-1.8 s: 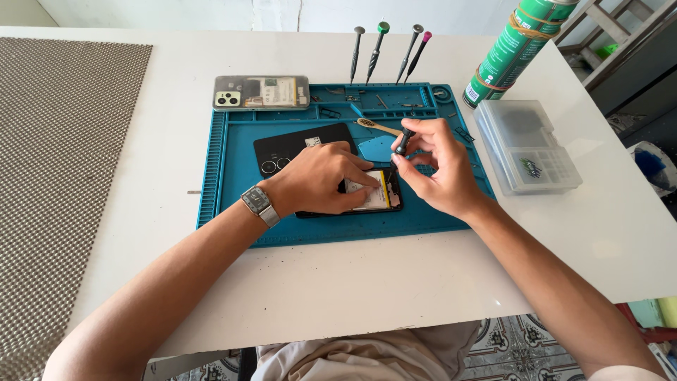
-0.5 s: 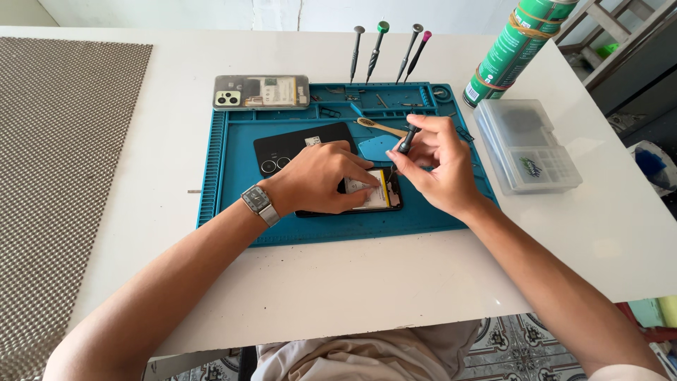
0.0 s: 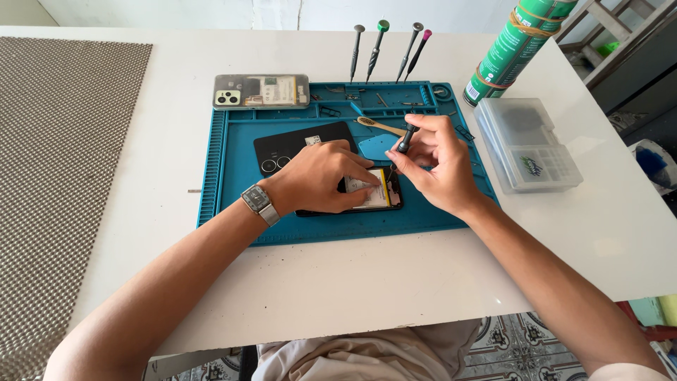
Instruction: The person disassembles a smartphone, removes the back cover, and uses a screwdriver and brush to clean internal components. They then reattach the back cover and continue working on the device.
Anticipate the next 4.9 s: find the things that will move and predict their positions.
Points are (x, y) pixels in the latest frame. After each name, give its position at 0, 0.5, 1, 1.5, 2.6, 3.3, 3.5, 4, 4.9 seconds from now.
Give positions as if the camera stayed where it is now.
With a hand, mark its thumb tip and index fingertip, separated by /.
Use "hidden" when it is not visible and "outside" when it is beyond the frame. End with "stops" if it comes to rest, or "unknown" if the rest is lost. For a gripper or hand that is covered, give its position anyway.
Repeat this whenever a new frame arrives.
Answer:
black precision screwdriver: (403, 146) (402, 148) (401, 149) (400, 150) (406, 147) (421, 133) (432, 128) (430, 129) (424, 134)
left hand: (366, 194)/(374, 185) (365, 194)/(375, 185) (365, 195)/(375, 185) (364, 194)/(375, 184) (373, 192)/(379, 181) (384, 171)/(377, 173) (387, 168)/(381, 169) (391, 176)/(389, 165) (383, 172)/(385, 167)
right hand: (393, 155)/(408, 122) (392, 155)/(408, 122) (392, 157)/(406, 122) (395, 158)/(404, 124) (402, 152)/(415, 122) (414, 138)/(436, 105) (422, 132)/(445, 100) (422, 134)/(443, 102) (414, 139)/(432, 107)

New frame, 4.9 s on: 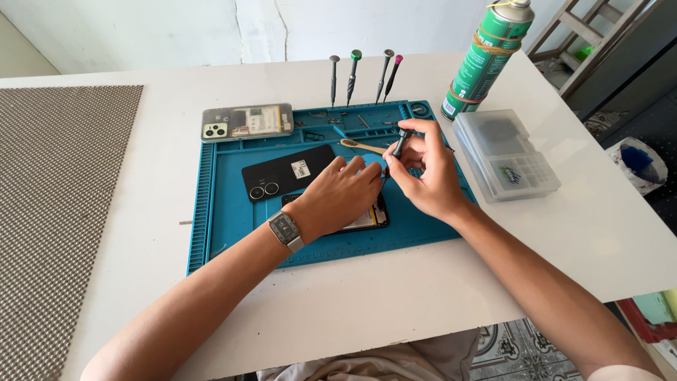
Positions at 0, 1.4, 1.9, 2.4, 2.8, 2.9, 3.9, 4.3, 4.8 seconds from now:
black precision screwdriver: (397, 152) (379, 169) (382, 170) (380, 175) (382, 171) (381, 171) (391, 161) (386, 163) (385, 165)
left hand: (364, 191)/(366, 185) (366, 234)/(358, 191) (366, 235)/(364, 189) (367, 235)/(361, 190) (368, 234)/(364, 189) (367, 234)/(362, 190) (356, 184)/(360, 181) (360, 189)/(354, 185) (359, 189)/(353, 185)
right hand: (389, 158)/(401, 127) (371, 178)/(379, 143) (380, 178)/(387, 151) (374, 186)/(383, 154) (376, 180)/(383, 149) (375, 180)/(382, 146) (384, 166)/(395, 135) (379, 171)/(387, 139) (376, 174)/(384, 140)

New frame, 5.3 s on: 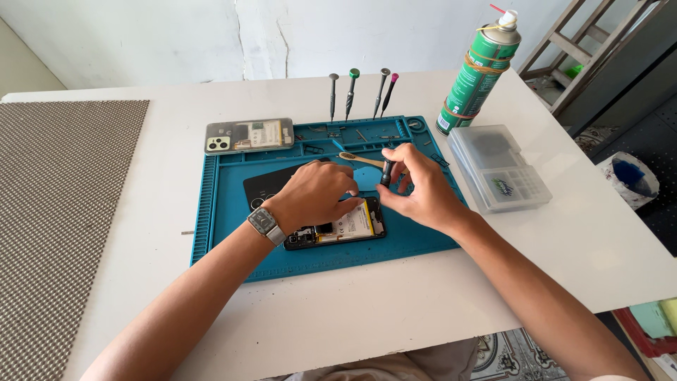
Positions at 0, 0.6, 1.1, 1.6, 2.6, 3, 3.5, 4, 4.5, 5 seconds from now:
left hand: (359, 206)/(351, 197) (361, 196)/(374, 184) (360, 191)/(371, 163) (362, 199)/(368, 194) (361, 202)/(352, 208) (357, 195)/(377, 156) (354, 193)/(369, 180) (375, 206)/(375, 198) (365, 194)/(366, 194) (370, 187)/(365, 191)
right hand: (376, 191)/(382, 159) (389, 194)/(388, 173) (393, 191)/(387, 171) (392, 190)/(391, 173) (394, 187)/(395, 171) (389, 189)/(392, 172) (373, 186)/(381, 162) (390, 169)/(407, 146) (379, 180)/(387, 164) (377, 183)/(384, 167)

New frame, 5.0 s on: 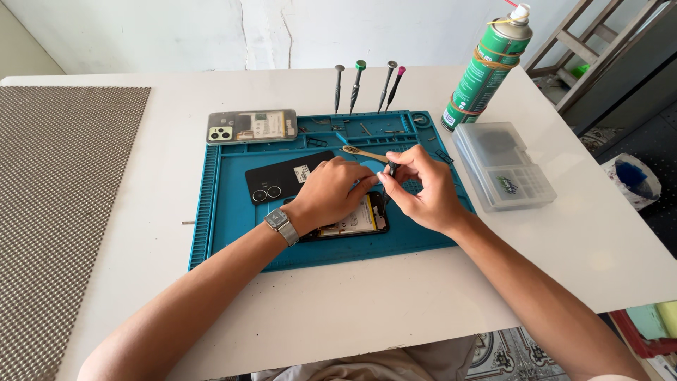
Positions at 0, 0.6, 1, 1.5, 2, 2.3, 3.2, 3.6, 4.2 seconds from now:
black precision screwdriver: (388, 177) (384, 180) (390, 192) (390, 192) (389, 193) (392, 189) (389, 192) (390, 191) (384, 192)
left hand: (375, 182)/(369, 186) (373, 173)/(377, 172) (364, 164)/(379, 161) (370, 172)/(387, 160) (375, 180)/(389, 160) (372, 179)/(388, 158) (375, 183)/(390, 163) (377, 180)/(390, 166) (373, 172)/(383, 169)
right hand: (382, 178)/(391, 162) (382, 187)/(392, 177) (392, 176)/(401, 176) (393, 176)/(401, 176) (392, 176)/(400, 176) (394, 173)/(402, 174) (391, 175)/(399, 177) (392, 173)/(399, 175) (384, 181)/(393, 182)

